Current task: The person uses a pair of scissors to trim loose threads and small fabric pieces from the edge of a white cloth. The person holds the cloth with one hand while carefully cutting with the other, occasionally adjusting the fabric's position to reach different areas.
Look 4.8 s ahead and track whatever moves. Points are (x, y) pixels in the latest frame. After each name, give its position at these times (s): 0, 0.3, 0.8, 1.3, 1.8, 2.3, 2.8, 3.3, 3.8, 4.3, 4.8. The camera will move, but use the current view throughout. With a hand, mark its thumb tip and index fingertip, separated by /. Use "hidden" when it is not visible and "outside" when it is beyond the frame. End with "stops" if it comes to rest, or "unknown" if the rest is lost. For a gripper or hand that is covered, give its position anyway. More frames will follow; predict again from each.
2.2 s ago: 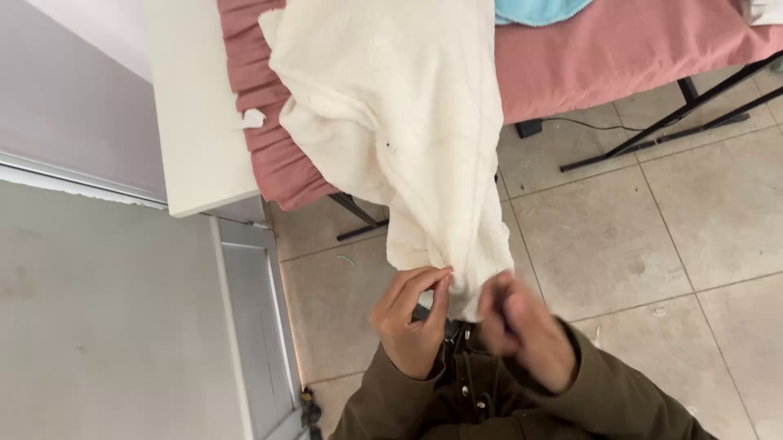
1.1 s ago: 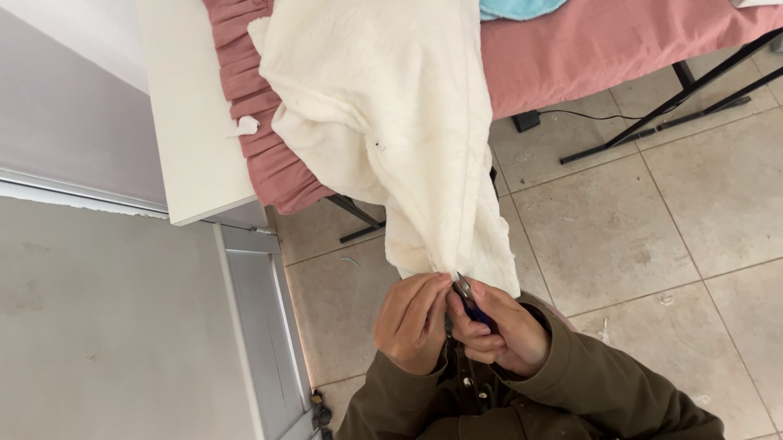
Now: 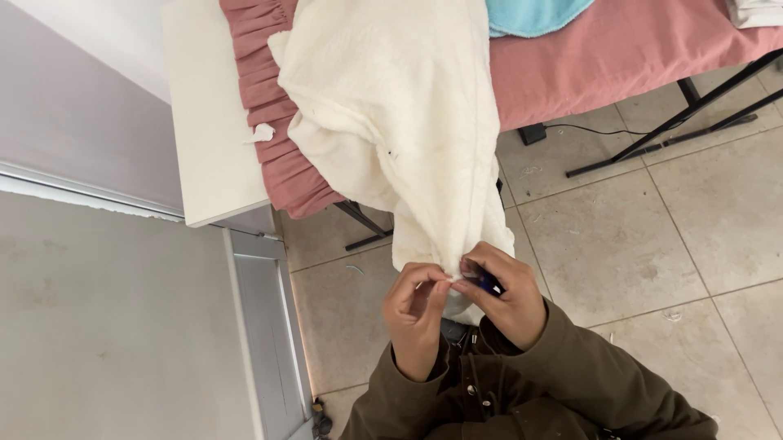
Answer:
small blue-handled snip scissors: (485, 279) (494, 264) (496, 268) (474, 301) (482, 301) (477, 288) (507, 257) (501, 239) (494, 243) (481, 291) (481, 286)
left hand: (445, 282)/(448, 279) (430, 273)/(439, 268) (450, 273)/(445, 273) (456, 273)/(456, 263) (454, 274)/(451, 263) (445, 272)/(447, 264) (444, 278)/(440, 273) (439, 271)/(437, 272) (443, 254)/(443, 260) (448, 259)/(449, 250) (448, 264)/(449, 254)
right hand: (455, 284)/(462, 269) (474, 273)/(476, 272) (473, 271)/(477, 273) (483, 291)/(472, 320) (490, 282)/(476, 319) (480, 267)/(480, 306) (494, 271)/(492, 266) (483, 246)/(477, 243) (477, 251)/(473, 252) (487, 274)/(471, 306) (485, 267)/(476, 299)

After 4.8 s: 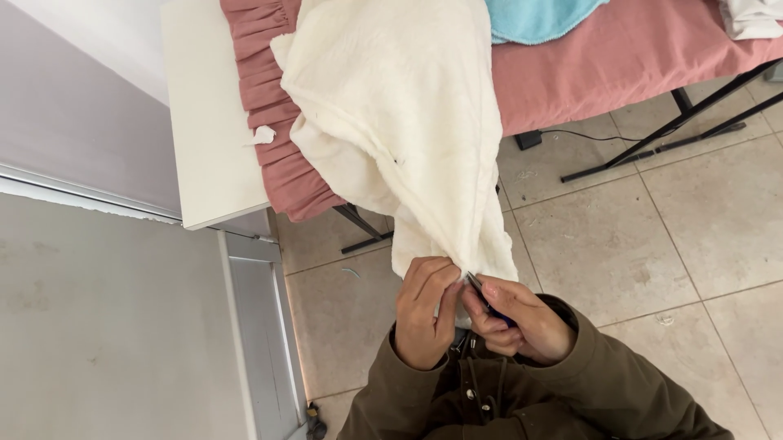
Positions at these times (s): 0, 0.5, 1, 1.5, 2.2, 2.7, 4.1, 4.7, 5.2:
small blue-handled snip scissors: (488, 301) (489, 303) (500, 293) (503, 255) (502, 266) (481, 305) (501, 262) (495, 262) (491, 265)
right hand: (492, 282)/(482, 314) (493, 284)/(486, 316) (509, 276)/(501, 307) (484, 255)/(480, 253) (481, 264)/(478, 270) (487, 281)/(472, 317) (490, 268)/(482, 274) (476, 264)/(467, 263) (477, 264)/(472, 264)

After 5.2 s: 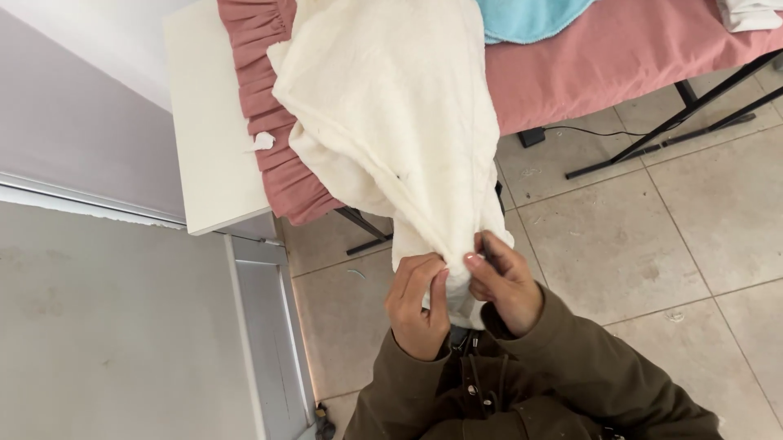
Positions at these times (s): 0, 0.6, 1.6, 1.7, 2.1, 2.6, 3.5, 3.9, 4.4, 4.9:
small blue-handled snip scissors: (487, 257) (472, 299) (475, 290) (481, 280) (478, 295) (478, 280) (483, 259) (490, 272) (474, 308) (475, 296)
left hand: (443, 268)/(441, 264) (444, 268)/(443, 260) (435, 282)/(439, 265) (440, 288)/(445, 271) (432, 280)/(433, 269) (434, 289)/(441, 274) (431, 281)/(433, 278) (429, 267)/(432, 269) (430, 270)/(433, 267) (442, 274)/(442, 269)
right hand: (473, 256)/(468, 257) (476, 277)/(469, 313) (469, 262)/(471, 297) (482, 257)/(483, 290) (474, 268)/(479, 306) (477, 254)/(480, 292) (464, 265)/(460, 264) (468, 269)/(471, 272) (472, 285)/(467, 319) (475, 269)/(470, 306)

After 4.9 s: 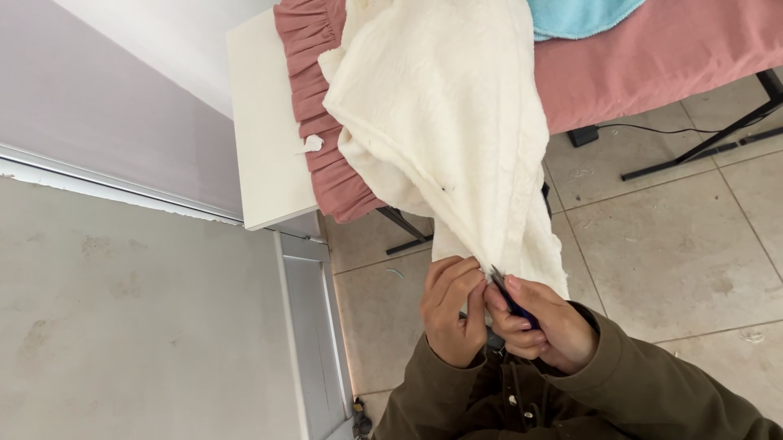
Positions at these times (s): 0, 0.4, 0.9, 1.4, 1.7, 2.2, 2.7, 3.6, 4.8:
small blue-handled snip scissors: (513, 301) (512, 300) (517, 302) (521, 300) (521, 301) (520, 290) (514, 283) (518, 287) (523, 258)
left hand: (481, 277)/(481, 272) (483, 281)/(484, 272) (480, 279)/(480, 273) (481, 282)/(481, 275) (480, 280)/(480, 274) (483, 282)/(485, 274) (476, 288)/(484, 278) stops
right hand: (513, 274)/(507, 311) (513, 279)/(511, 310) (520, 276)/(516, 313) (524, 269)/(519, 308) (523, 274)/(520, 313) (521, 263)/(518, 302) (512, 255)/(516, 293) (517, 259)/(518, 298) (504, 259)/(505, 263)

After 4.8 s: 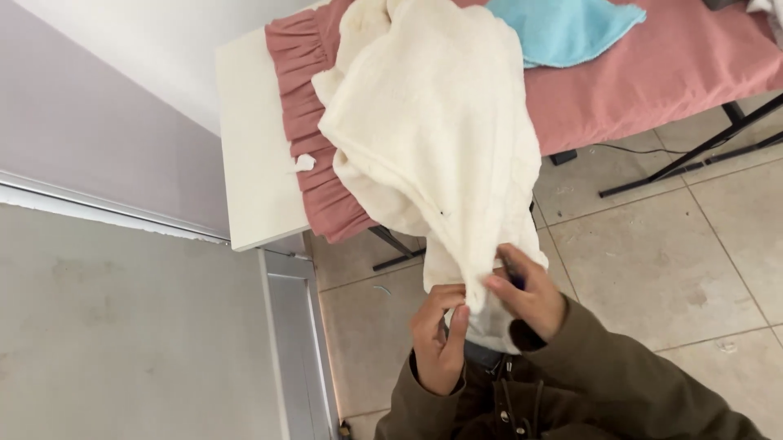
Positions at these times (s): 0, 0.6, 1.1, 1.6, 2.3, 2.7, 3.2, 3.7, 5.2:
cream-white fleece cloth: (448, 165) (452, 166) (449, 170) (470, 167) (457, 174) (452, 166) (453, 171) (444, 175) (455, 171)
small blue-handled snip scissors: (513, 273) (530, 273) (534, 269) (580, 299) (534, 281) (529, 277) (544, 271) (552, 262) (516, 297)
left hand: (465, 305)/(470, 299) (459, 282)/(463, 284) (463, 269)/(466, 273) (384, 93)/(346, 60) (444, 186)/(401, 162) (431, 232)/(396, 219) (473, 272)/(471, 271) (484, 284)/(484, 277) (483, 288)/(482, 283)
right hand: (494, 274)/(495, 278) (507, 269)/(490, 254) (510, 268)/(504, 267) (553, 300)/(530, 285) (512, 286)/(499, 267) (507, 278)/(491, 266) (520, 270)/(503, 252) (554, 259)/(533, 256) (525, 291)/(514, 315)

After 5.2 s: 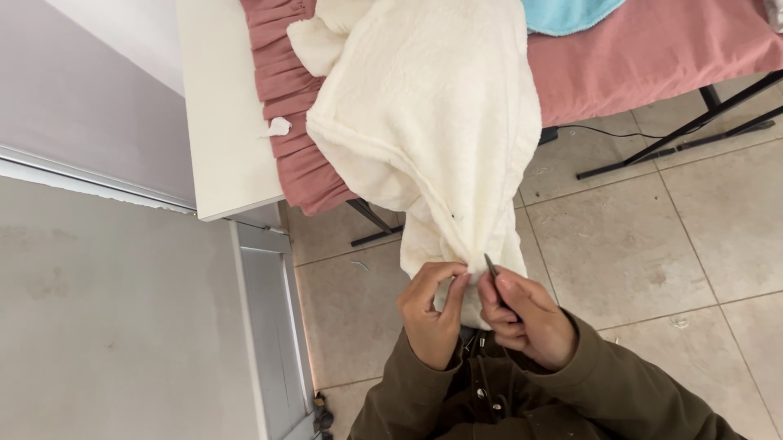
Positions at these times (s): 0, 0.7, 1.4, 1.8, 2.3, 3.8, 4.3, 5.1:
small blue-handled snip scissors: (497, 284) (497, 298) (508, 256) (515, 258) (536, 247) (492, 278) (523, 290) (517, 255)
left hand: (464, 273)/(462, 268) (461, 278)/(464, 272) (454, 277)/(457, 272) (480, 262)/(468, 258) (470, 263)/(467, 258) (475, 268)/(477, 257) (470, 270)/(471, 263) (481, 253)/(473, 252)
right hand: (506, 277)/(494, 302) (499, 279)/(494, 307) (487, 252)/(483, 253) (492, 255)/(489, 260) (533, 255)/(519, 258) (495, 285)/(492, 308) (506, 300)/(504, 299) (494, 250)/(495, 257)

